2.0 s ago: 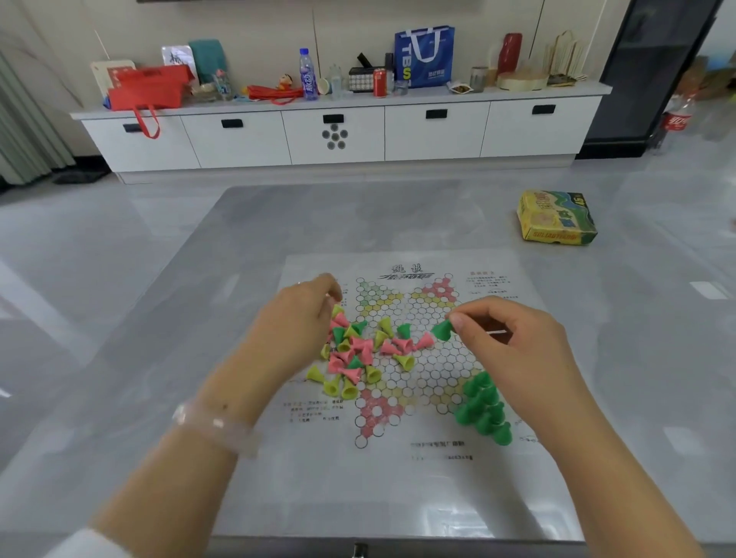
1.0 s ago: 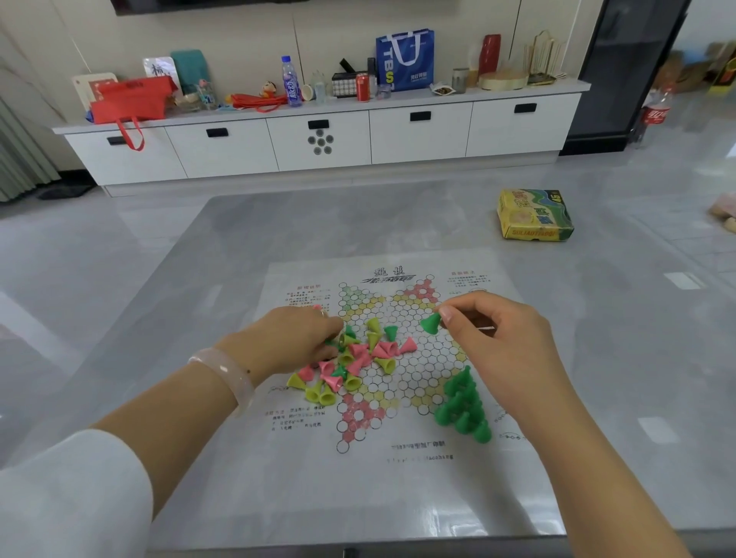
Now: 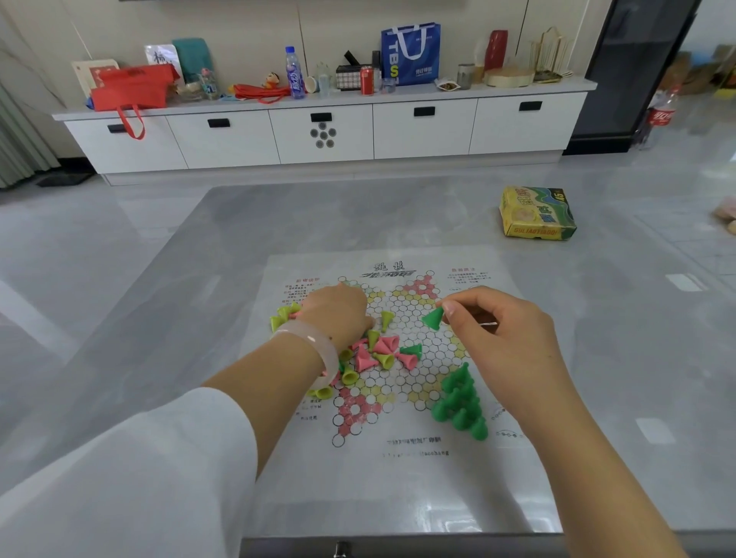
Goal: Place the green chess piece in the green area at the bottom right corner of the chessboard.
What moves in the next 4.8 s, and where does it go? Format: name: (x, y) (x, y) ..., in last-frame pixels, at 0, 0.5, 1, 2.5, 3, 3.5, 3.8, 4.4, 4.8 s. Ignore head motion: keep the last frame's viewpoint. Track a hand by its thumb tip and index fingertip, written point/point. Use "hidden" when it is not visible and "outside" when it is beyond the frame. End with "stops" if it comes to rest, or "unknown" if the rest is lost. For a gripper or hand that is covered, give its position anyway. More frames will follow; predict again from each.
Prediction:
green cone chess piece: (432, 319) (442, 317) (442, 346) (449, 383) stops
green cone chess piece: hidden hidden hidden (369, 346) (395, 364) (421, 401) stops
left hand: (367, 314)/(346, 322) (335, 311)/(344, 330) (348, 312)/(348, 330) (372, 356)/(378, 346) (389, 364)/(387, 357) (349, 364)/(364, 354) (347, 366)/(362, 359) (356, 345)/(359, 362) (339, 353)/(361, 350)
right hand: (443, 301)/(435, 305) (453, 306)/(445, 302) (449, 338)/(438, 334) (412, 345)/(395, 345) (397, 354)/(390, 359) (415, 384)/(413, 384) (412, 386)/(411, 385) (414, 385)/(413, 386) (413, 383)/(408, 379)

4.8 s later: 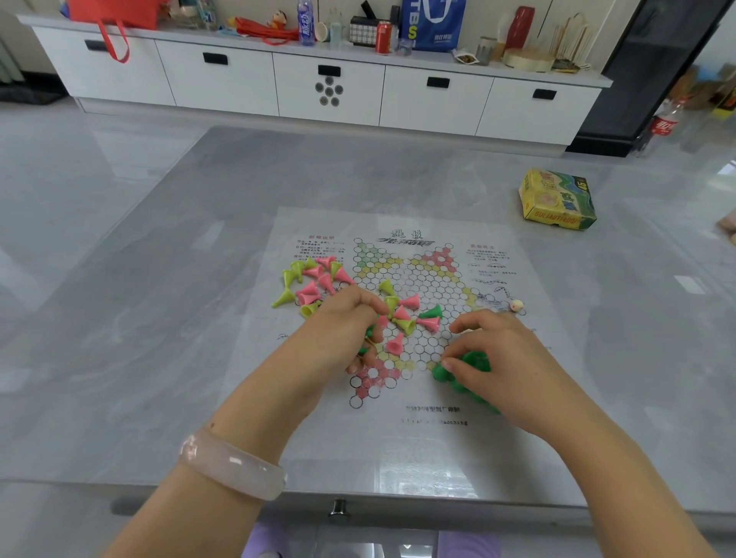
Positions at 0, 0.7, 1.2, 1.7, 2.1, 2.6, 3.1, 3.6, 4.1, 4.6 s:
green cone chess piece: hidden (410, 335) (484, 294) (496, 320) (500, 324) (490, 330) (479, 332) stops
green cone chess piece: hidden hidden (356, 327) (354, 318) (352, 312) (350, 304) (348, 299) (354, 286) (420, 307) (430, 302)
left hand: (368, 314)/(392, 312) (428, 340)/(415, 324) (363, 286)/(372, 287) (363, 294)/(365, 295) (360, 313)/(362, 303) (363, 290)/(345, 295) (351, 290)/(339, 282) (360, 275)/(351, 276) (412, 286)/(420, 325) (404, 293)/(414, 316)
right hand: (439, 352)/(431, 348) (423, 328)/(410, 326) (495, 281)/(487, 280) (510, 307)/(499, 305) (510, 312)/(500, 311) (500, 316)/(489, 317) (490, 317)/(478, 316) (489, 318)/(476, 316) (427, 306)/(420, 296) (437, 295)/(429, 296)

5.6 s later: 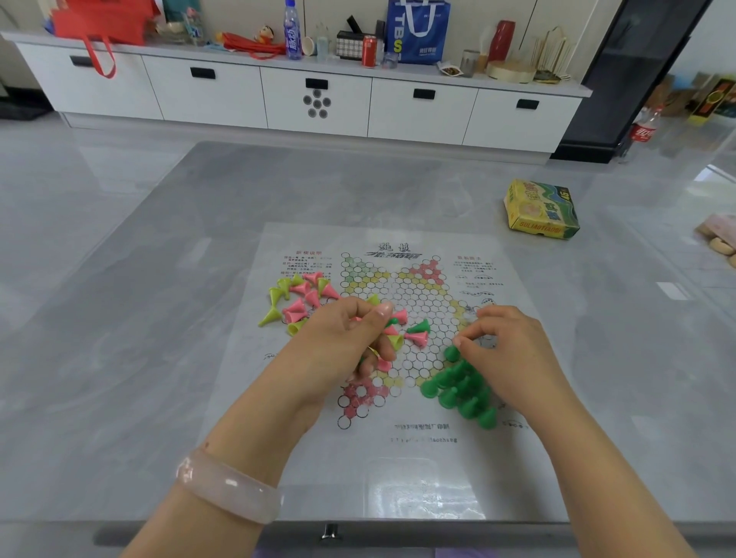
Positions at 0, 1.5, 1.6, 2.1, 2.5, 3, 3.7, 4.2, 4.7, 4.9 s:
green cone chess piece: hidden (452, 309) (469, 304) (490, 301) (473, 311) (449, 335) (441, 362) stops
green cone chess piece: (420, 327) (420, 327) (420, 327) (425, 328) (382, 301) (349, 318) (349, 311) (351, 312) (352, 314) (366, 321)
left hand: (388, 300)/(391, 330) (384, 310)/(394, 318) (384, 313)/(398, 308) (413, 320)/(431, 315) (391, 295)/(389, 292) (369, 314)/(364, 319) (356, 313)/(362, 300) (357, 314)/(367, 301) (358, 314)/(365, 300) (382, 326)/(379, 312)
right hand: (455, 337)/(451, 343) (464, 295)/(462, 297) (476, 290)/(478, 294) (498, 286)/(497, 287) (479, 298)/(476, 303) (458, 321)/(454, 326) (441, 345)/(439, 346) (441, 346)/(438, 348) (442, 342)/(438, 345) (440, 318)/(430, 323)

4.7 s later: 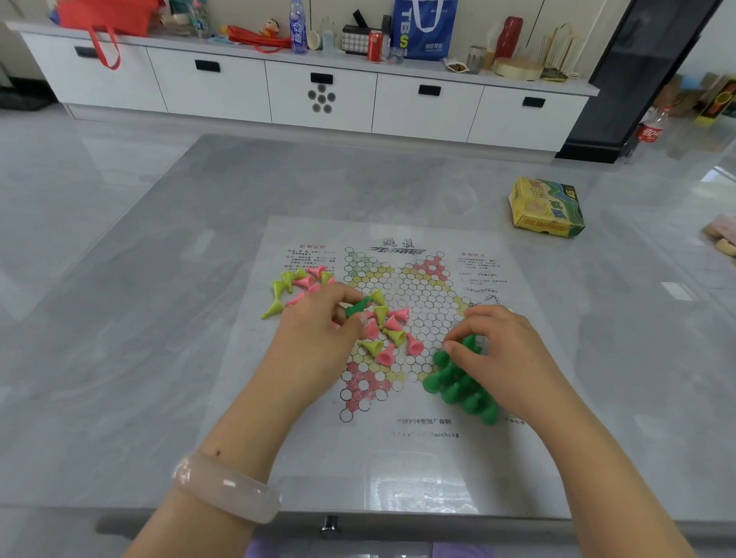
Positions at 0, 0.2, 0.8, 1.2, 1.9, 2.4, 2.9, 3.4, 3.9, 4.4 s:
green cone chess piece: (357, 307) (371, 315) (416, 330) (427, 364) stops
green cone chess piece: hidden hidden hidden hidden (358, 324) (398, 315) (442, 306) (437, 309) stops
left hand: (362, 308)/(369, 294) (385, 320)/(383, 306) (389, 332)/(398, 317) (349, 328)/(381, 317) (375, 307)/(374, 312) (412, 313)/(414, 302) (317, 319)/(326, 299) (327, 315)/(334, 308) (303, 298)/(321, 296) (346, 288)/(343, 309)
right hand: (445, 337)/(442, 340) (444, 313)/(434, 317) (422, 322)/(419, 327) (427, 349)/(425, 350) (429, 336)/(421, 336) (411, 323)/(399, 323) (455, 296)/(450, 293) (453, 298)/(446, 297) stops

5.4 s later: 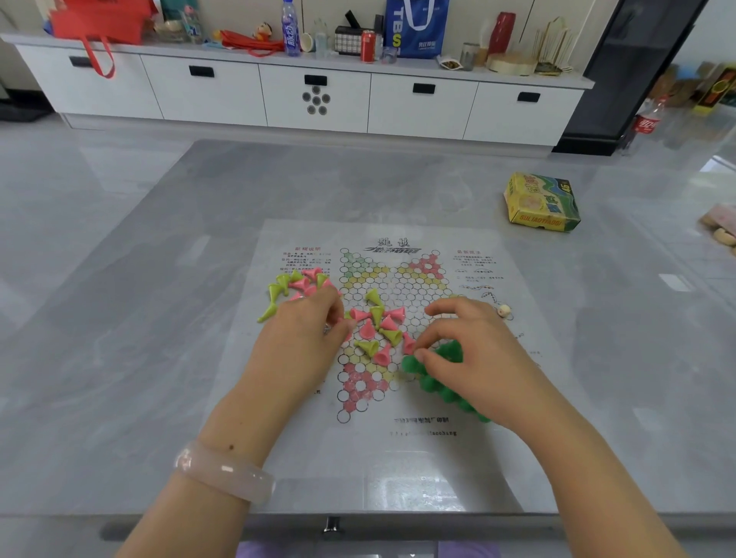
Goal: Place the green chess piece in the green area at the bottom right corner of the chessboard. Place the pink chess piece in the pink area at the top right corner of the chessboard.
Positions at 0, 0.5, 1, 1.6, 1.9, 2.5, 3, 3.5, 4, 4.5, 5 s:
pink cone chess piece: hidden hidden hidden hidden hidden hidden hidden hidden (279, 302) (269, 260) (406, 254)
handful of pink cone pieces: hidden (342, 327) (342, 328) (316, 299) (255, 271) (232, 261) (209, 256) (150, 247) (148, 264) (248, 313) (309, 317)
pile of pink and yellow-green cone pieces: (373, 328) (373, 328) (373, 328) (373, 328) (312, 301) (285, 288) (288, 300) (253, 295) stops
left hand: (352, 307)/(340, 313) (363, 313)/(344, 314) (359, 316)/(346, 317) (324, 288)/(318, 291) (267, 256)/(265, 263) (245, 242)/(242, 252) (229, 236)/(221, 249) (169, 230)/(163, 230) (153, 227)/(163, 233) (253, 278)/(277, 265) (329, 286)/(337, 282)
right hand: (413, 348)/(407, 349) (411, 355)/(407, 354) (410, 355)/(403, 349) (401, 300)/(393, 264) (345, 283)/(363, 258) (291, 291)/(296, 262) (304, 276)/(312, 255) (309, 252)/(298, 242) (268, 311)/(264, 289) (279, 268)/(261, 259) (411, 260)/(404, 244)

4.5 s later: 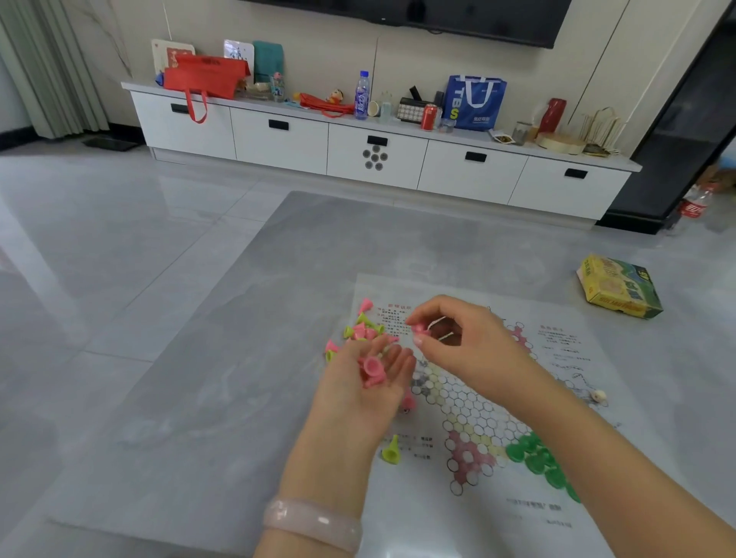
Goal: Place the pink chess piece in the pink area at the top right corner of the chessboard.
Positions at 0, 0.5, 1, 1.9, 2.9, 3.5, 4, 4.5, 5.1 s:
pink cone chess piece: (420, 330) (546, 341) (611, 347) (516, 318) (521, 321) (525, 322) (548, 317) stops
pink cone chess piece: hidden hidden hidden hidden hidden hidden (488, 364) (488, 376) (543, 329)
handful of pink cone pieces: (373, 370) (433, 382) (443, 380) (462, 364) (459, 356) (457, 358) (484, 375) (487, 388) (458, 368)
left hand: (384, 339)/(400, 327) (453, 356)/(461, 352) (441, 343)/(472, 354) (473, 341)/(488, 341) (470, 333)/(486, 332) (469, 337)/(485, 338) (499, 355)/(492, 320) (494, 368)/(498, 345) (470, 354)/(464, 348)
right hand: (415, 334)/(402, 325) (543, 344)/(540, 329) (610, 339)/(598, 347) (525, 312)/(516, 310) (519, 320)/(515, 320) (526, 319)/(528, 301) (497, 361)/(480, 352) (488, 377)/(478, 372) (539, 325)/(538, 327)

